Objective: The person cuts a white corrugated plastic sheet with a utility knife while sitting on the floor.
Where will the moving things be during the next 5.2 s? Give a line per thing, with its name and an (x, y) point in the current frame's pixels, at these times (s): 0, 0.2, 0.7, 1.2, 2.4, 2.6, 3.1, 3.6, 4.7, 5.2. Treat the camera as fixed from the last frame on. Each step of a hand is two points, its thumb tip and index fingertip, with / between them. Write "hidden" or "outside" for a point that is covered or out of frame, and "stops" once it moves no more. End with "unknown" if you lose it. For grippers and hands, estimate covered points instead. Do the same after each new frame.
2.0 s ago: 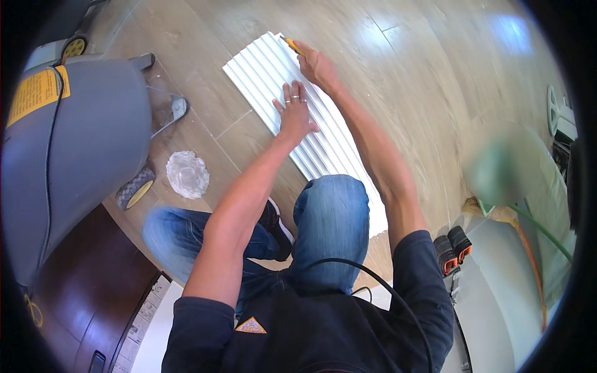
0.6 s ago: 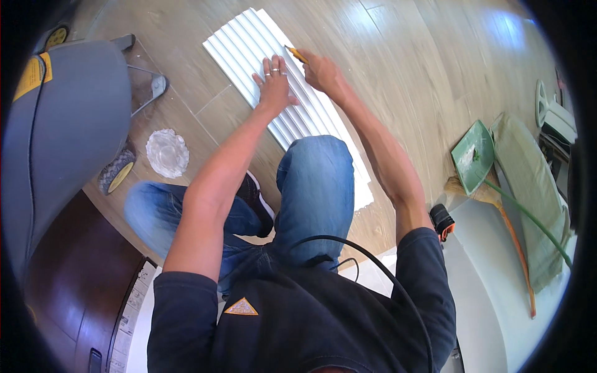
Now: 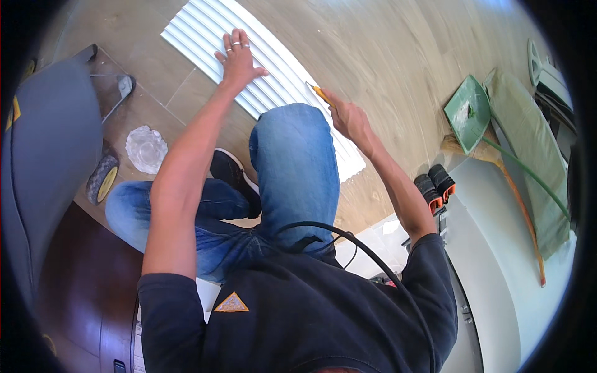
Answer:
yellow utility knife: (320, 93) (337, 116) (361, 155) (376, 153) outside outside (255, 20) (303, 70) (363, 156) (374, 170)
right hand: (333, 109)/(326, 90) (348, 132)/(342, 112) (367, 169)/(365, 150) (379, 169)/(381, 150) (233, 2)/outside outside (268, 30)/(259, 16) (318, 87)/(310, 68) (369, 169)/(366, 151) (380, 183)/(378, 166)

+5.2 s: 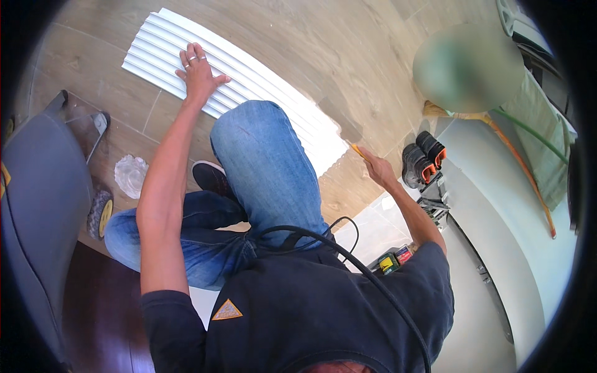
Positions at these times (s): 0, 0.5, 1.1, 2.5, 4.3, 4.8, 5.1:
yellow utility knife: (356, 149) (227, 36) (172, 14) (200, 28) (351, 146) (256, 53) (175, 13)
white corrugated plastic sheet: (245, 84) (233, 79) (230, 83) (233, 81) (248, 91) (236, 83) (234, 83)
right hand: (365, 161)/(360, 144) (238, 47)/(230, 27) (182, 19)/(176, 9) (211, 33)/(201, 26) (360, 157)/(354, 141) (269, 68)/(263, 47) (188, 20)/(180, 8)

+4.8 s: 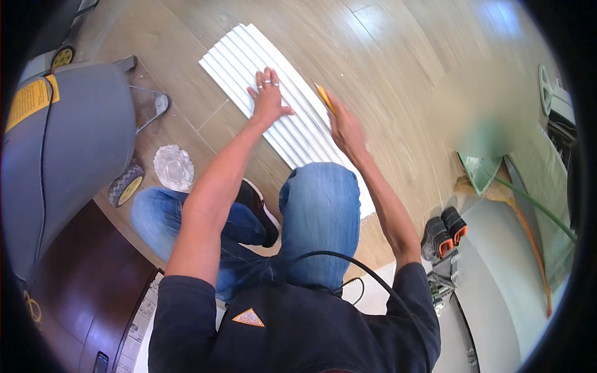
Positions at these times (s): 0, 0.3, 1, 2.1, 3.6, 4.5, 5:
yellow utility knife: (324, 96) (261, 33) (251, 29) (266, 44) (351, 154) (392, 216) (293, 61)
right hand: (331, 114)/(331, 92) (271, 44)/(266, 30) (261, 34)/(252, 25) (277, 55)/(269, 45) (361, 171)/(354, 152) (397, 228)/(394, 212) (302, 71)/(294, 54)

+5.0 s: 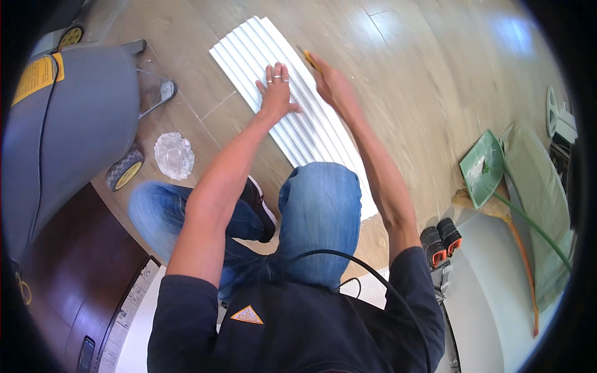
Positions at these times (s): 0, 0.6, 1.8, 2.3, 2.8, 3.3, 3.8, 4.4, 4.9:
yellow utility knife: (311, 61) (274, 25) (297, 60) (317, 89) (338, 122) (358, 163) (372, 193) (377, 207) (373, 171)
white corrugated plastic sheet: (303, 114) (299, 111) (303, 111) (305, 113) (307, 115) (307, 124) (308, 127) (311, 129) (310, 119)
right hand: (318, 71)/(312, 53) (283, 31)/(275, 20) (306, 71)/(297, 57) (327, 105)/(319, 86) (347, 139)/(340, 119) (366, 181)/(362, 161) (377, 210)/(376, 191) (381, 222)/(381, 204) (372, 183)/(378, 174)

